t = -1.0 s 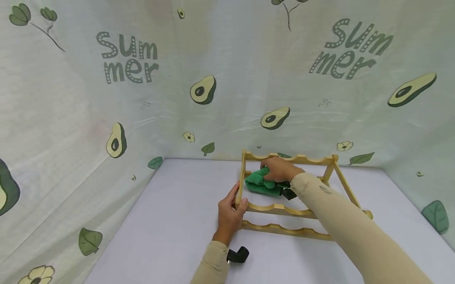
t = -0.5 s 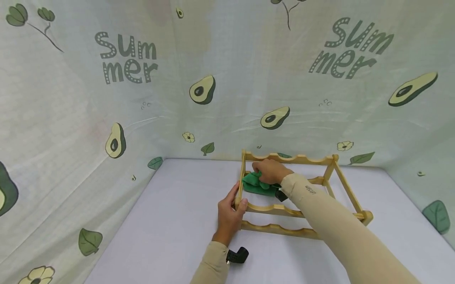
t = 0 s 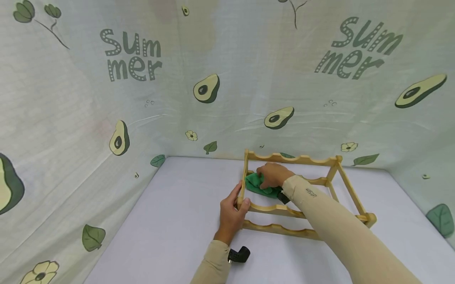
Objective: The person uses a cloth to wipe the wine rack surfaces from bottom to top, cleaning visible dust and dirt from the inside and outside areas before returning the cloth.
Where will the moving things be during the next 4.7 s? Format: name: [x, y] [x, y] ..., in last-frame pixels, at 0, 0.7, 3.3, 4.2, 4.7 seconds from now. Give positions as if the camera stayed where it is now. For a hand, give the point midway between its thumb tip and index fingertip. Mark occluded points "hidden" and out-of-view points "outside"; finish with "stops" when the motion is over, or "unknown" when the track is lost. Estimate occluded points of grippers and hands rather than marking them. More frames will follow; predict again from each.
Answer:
green cleaning cloth: [261, 185] [268, 185] [311, 190] [290, 189] [273, 187]
right hand: [262, 184] [271, 182] [316, 182] [293, 182] [270, 181]

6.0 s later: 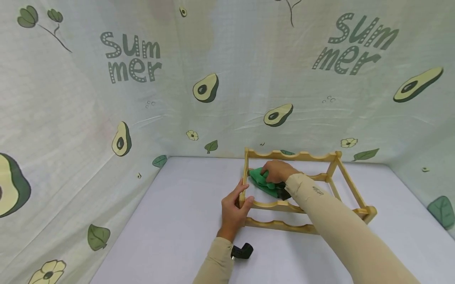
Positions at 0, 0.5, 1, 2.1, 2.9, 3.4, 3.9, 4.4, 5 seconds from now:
green cleaning cloth: [264, 181] [269, 182] [281, 183] [278, 173] [261, 164] [271, 161] [295, 163] [307, 161] [322, 160]
right hand: [267, 180] [272, 179] [283, 180] [282, 170] [264, 159] [277, 156] [302, 157] [315, 154] [332, 153]

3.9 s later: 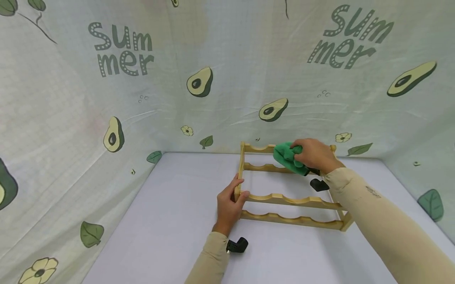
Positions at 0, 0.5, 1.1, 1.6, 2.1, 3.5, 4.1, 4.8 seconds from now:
green cleaning cloth: [290, 159] [302, 156] [317, 156] [309, 158] [293, 160] [255, 159] [277, 159] [305, 160]
right hand: [297, 152] [310, 150] [326, 148] [317, 151] [297, 154] [260, 154] [285, 153] [314, 153]

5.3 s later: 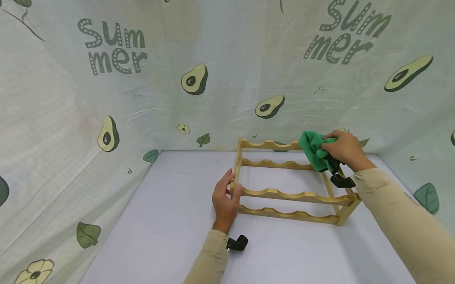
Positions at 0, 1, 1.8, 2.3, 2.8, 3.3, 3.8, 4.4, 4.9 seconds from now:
green cleaning cloth: [318, 151] [369, 150] [397, 162] [397, 164] [391, 175] [379, 184] [388, 188] [392, 191] [391, 192]
wooden wine rack: [290, 181] [291, 182] [291, 180] [292, 183] [289, 182] [284, 181] [293, 183] [309, 188] [315, 189]
left hand: [238, 181] [296, 193] [361, 203] [368, 208] [349, 216] [328, 228] [317, 238] [304, 231] [293, 224]
right hand: [328, 141] [388, 149] [417, 164] [419, 166] [410, 175] [398, 181] [409, 187] [416, 190] [413, 191]

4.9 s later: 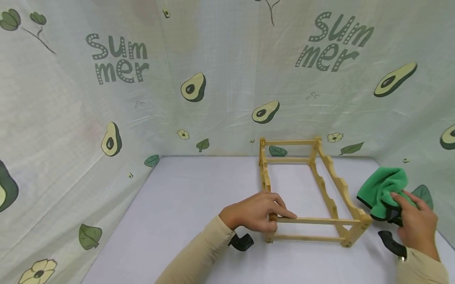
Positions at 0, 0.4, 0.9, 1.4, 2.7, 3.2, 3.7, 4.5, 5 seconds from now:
green cleaning cloth: [383, 193] [382, 193] [383, 193] [381, 193] [384, 193] [384, 200] [362, 205] [287, 211] [257, 202]
wooden wine rack: [307, 189] [311, 191] [309, 192] [309, 192] [299, 176] [299, 175] [299, 171] [295, 169] [296, 169]
left hand: [286, 223] [280, 212] [313, 221] [349, 243] [270, 201] [265, 192] [260, 181] [250, 180] [250, 179]
right hand: [404, 192] [405, 191] [406, 192] [404, 192] [407, 193] [404, 199] [376, 201] [293, 205] [264, 205]

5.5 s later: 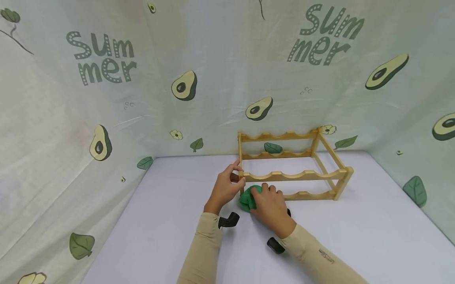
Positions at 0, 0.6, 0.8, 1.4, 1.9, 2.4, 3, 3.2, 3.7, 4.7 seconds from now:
green cleaning cloth: [250, 199] [256, 199] [260, 199] [278, 199] [291, 197] [306, 198] [319, 202] [325, 205] [339, 206] [298, 203]
left hand: [245, 177] [244, 178] [243, 178] [240, 178] [239, 177] [237, 177] stops
right hand: [254, 204] [265, 202] [269, 203] [286, 203] [300, 200] [316, 200] [329, 202] [336, 204] [351, 204] [305, 204]

